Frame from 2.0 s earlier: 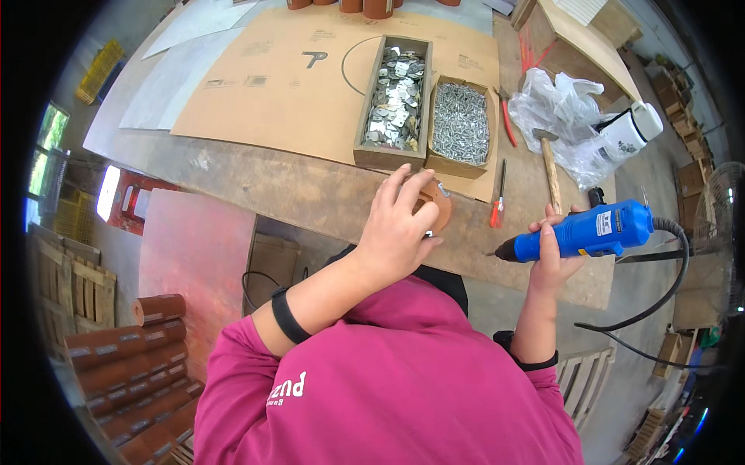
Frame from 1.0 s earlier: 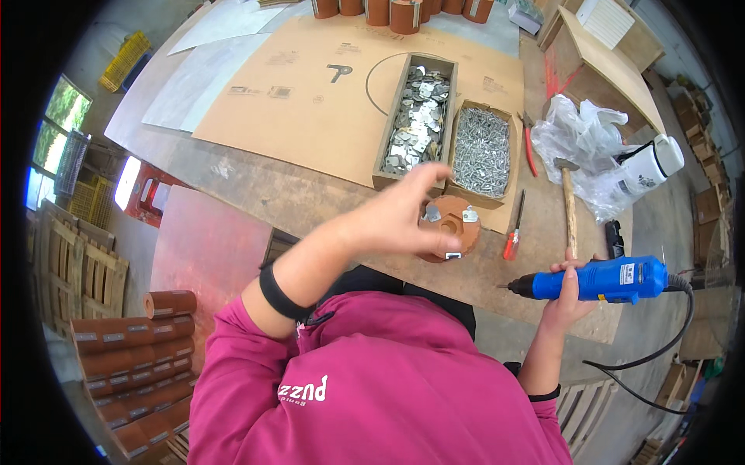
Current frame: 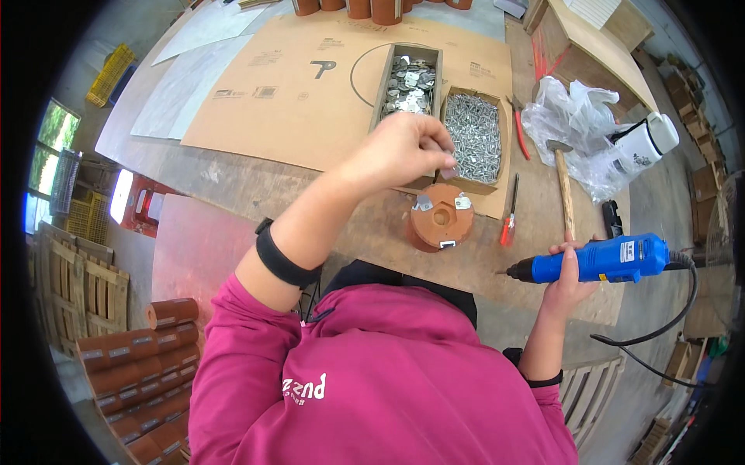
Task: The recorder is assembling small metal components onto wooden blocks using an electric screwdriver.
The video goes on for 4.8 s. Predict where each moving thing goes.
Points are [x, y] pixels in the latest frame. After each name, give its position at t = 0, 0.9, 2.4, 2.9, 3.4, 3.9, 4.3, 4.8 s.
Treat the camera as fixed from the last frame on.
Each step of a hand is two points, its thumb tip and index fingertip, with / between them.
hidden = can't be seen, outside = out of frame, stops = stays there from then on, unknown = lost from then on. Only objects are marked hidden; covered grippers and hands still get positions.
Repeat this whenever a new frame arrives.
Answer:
small metal plate: [448, 160] [444, 181] [444, 193] [451, 188] [449, 185] [450, 216] [451, 241] [435, 235]
left hand: [448, 157]/[444, 151] [445, 179]/[433, 176] [442, 205]/[452, 181] [446, 196]/[447, 179] [443, 185]/[436, 176] [448, 241]/[446, 238] [444, 235]/[443, 225] [431, 251]/[432, 221]

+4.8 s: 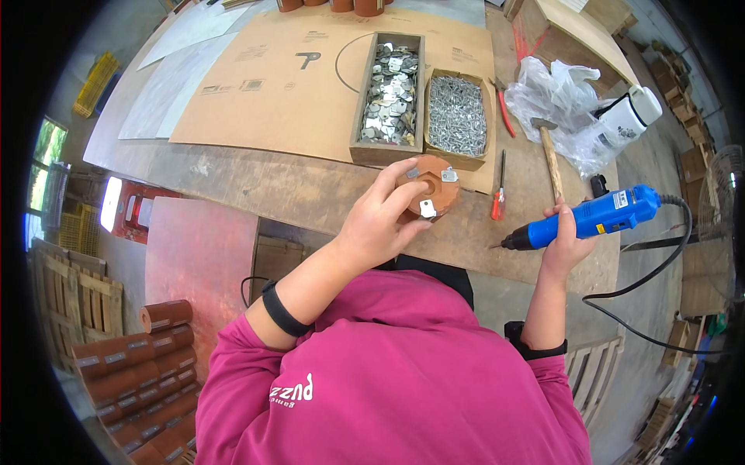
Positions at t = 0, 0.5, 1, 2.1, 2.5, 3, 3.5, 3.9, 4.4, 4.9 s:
blue electric screwdriver: [581, 221] [581, 221] [582, 220] [583, 218] [595, 219] [624, 261] [623, 276] [622, 273] [614, 262] [602, 206]
small screw: hidden hidden hidden hidden [448, 133] [433, 239] [432, 243] [430, 256] [431, 254] [421, 211]
left hand: [424, 225]/[424, 193] [421, 220]/[427, 197] [424, 225]/[427, 204] [448, 135]/[448, 128] [469, 136]/[465, 133] [422, 240]/[431, 242] [420, 248]/[428, 252] [423, 258]/[427, 263] [427, 261]/[438, 255] [427, 223]/[442, 204]
right hand: [566, 206]/[586, 199] [568, 207]/[587, 199] [567, 206]/[587, 198] [563, 207]/[583, 198] [574, 206]/[594, 189] [662, 278]/[673, 187] [659, 300]/[687, 199] [659, 302]/[677, 182] [644, 285]/[668, 158] [558, 203]/[605, 99]

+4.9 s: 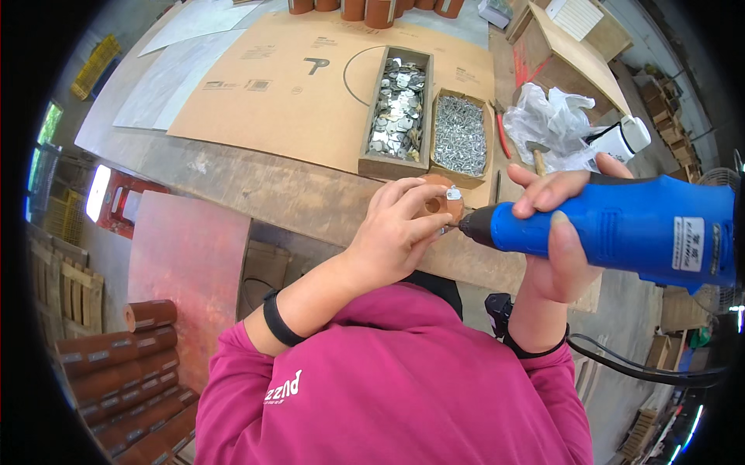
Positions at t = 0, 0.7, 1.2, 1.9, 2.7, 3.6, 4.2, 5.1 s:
blue electric screwdriver: [600, 229] [583, 196] [575, 181] [568, 153] [587, 222] [535, 243] stops
left hand: [431, 236]/[448, 219] [432, 246]/[439, 211] [436, 237]/[434, 212] [438, 234]/[434, 214] [433, 236]/[435, 213] [428, 242]/[414, 179] [453, 234]/[451, 180] [422, 241]/[418, 207]
right hand: [566, 226]/[608, 142] [505, 192]/[555, 129] [489, 178]/[532, 122] [483, 167]/[519, 118] [572, 213]/[594, 184] [539, 228]/[534, 231] stops

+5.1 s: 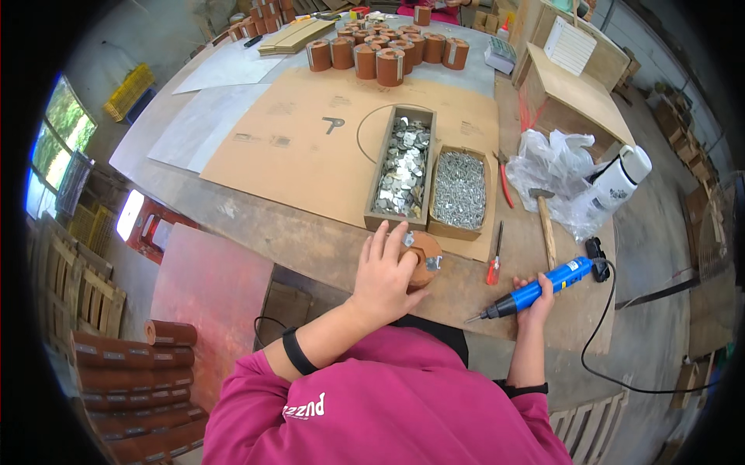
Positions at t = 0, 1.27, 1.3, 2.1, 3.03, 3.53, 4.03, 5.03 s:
blue electric screwdriver: [539, 288] [567, 287] [568, 288] [570, 274] hidden hidden [556, 280] [543, 284]
brown cylindrical wooden block: [418, 259] [367, 74] [368, 73] [388, 61] stops
brown cylindrical wooden block: [161, 332] [161, 332] [161, 332] [161, 332] [161, 332] [159, 334] [166, 335] [206, 228]
brown cylindrical wooden block: [185, 335] [185, 335] [185, 335] [185, 335] [185, 335] [180, 338] [188, 337] [256, 244]
left hand: [422, 292]/[416, 261] [375, 89]/[365, 72] [376, 86]/[365, 69] [302, 104]/[290, 89] [192, 344]/[193, 355] [187, 323]/[187, 352] [189, 328]/[185, 350] [258, 259]/[236, 231]
right hand: [542, 275]/[539, 277] [538, 299]/[541, 296] [538, 300]/[542, 297] [540, 289]/[537, 288] [305, 291]/[317, 315] [317, 273]/[322, 292] [562, 277]/[554, 274] [544, 271]/[542, 275]

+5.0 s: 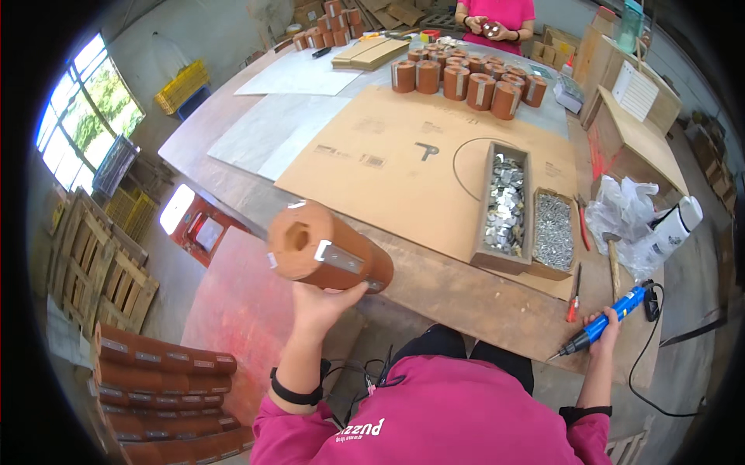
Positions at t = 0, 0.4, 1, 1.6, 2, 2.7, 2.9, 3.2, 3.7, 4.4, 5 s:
blue electric screwdriver: [605, 320] [604, 320] [602, 321] [602, 322] [603, 323] [603, 320] [604, 322] [605, 322] [604, 322] [593, 298] [594, 296]
brown cylindrical wooden block: [317, 246] [393, 222] [403, 218] [538, 308] stops
brown cylindrical wooden block: [367, 269] [409, 263] [407, 252] stops
small metal plate: hidden hidden hidden hidden hidden [519, 211] [553, 260] hidden hidden hidden [512, 297]
left hand: [362, 283]/[336, 250] [416, 268]/[382, 234] [429, 225]/[358, 176] [528, 335]/[537, 268] [522, 237]/[523, 225] [520, 215]/[519, 209] [542, 266]/[551, 256] [534, 311]/[546, 309] [523, 317]/[534, 312] [517, 338]/[526, 336] [503, 304]/[510, 298]
right hand: [608, 308]/[605, 312] [604, 309]/[600, 312] [601, 308]/[598, 310] [600, 311]/[598, 312] [601, 313]/[599, 314] [600, 310]/[598, 312] [603, 310]/[600, 311] [604, 308]/[600, 310] [604, 307]/[600, 309] [583, 300]/[600, 284] [611, 283]/[620, 280]

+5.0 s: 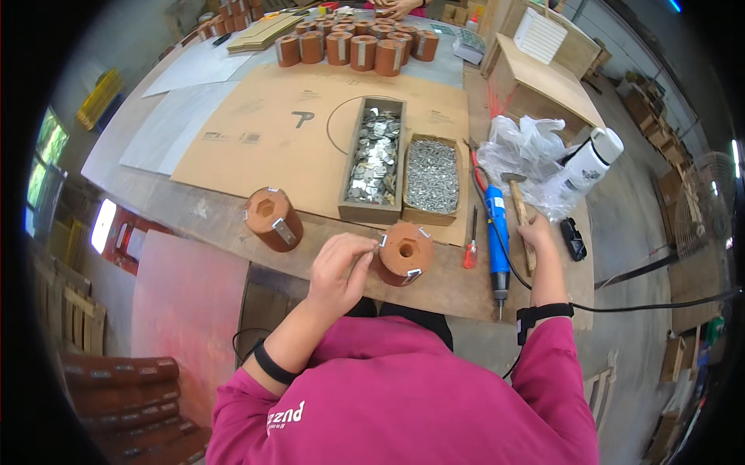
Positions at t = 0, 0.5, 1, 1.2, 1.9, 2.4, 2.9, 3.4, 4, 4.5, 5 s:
wooden-handled hammer: [523, 219] [580, 200] [463, 301] [460, 297] [478, 288] [492, 286] [469, 299] [463, 294] [455, 299] [542, 214] [525, 220]
left hand: [366, 256]/[370, 248] [391, 234]/[390, 226] [407, 239]/[408, 236] stops
right hand: [523, 225]/[533, 221] [569, 226]/[579, 219] [475, 350]/[480, 307] [470, 346]/[474, 306] [480, 344]/[484, 303] [485, 342]/[500, 302] [474, 343]/[479, 304] [474, 341]/[479, 302] [470, 342]/[473, 303] [531, 213]/[538, 201] [521, 198]/[528, 184]

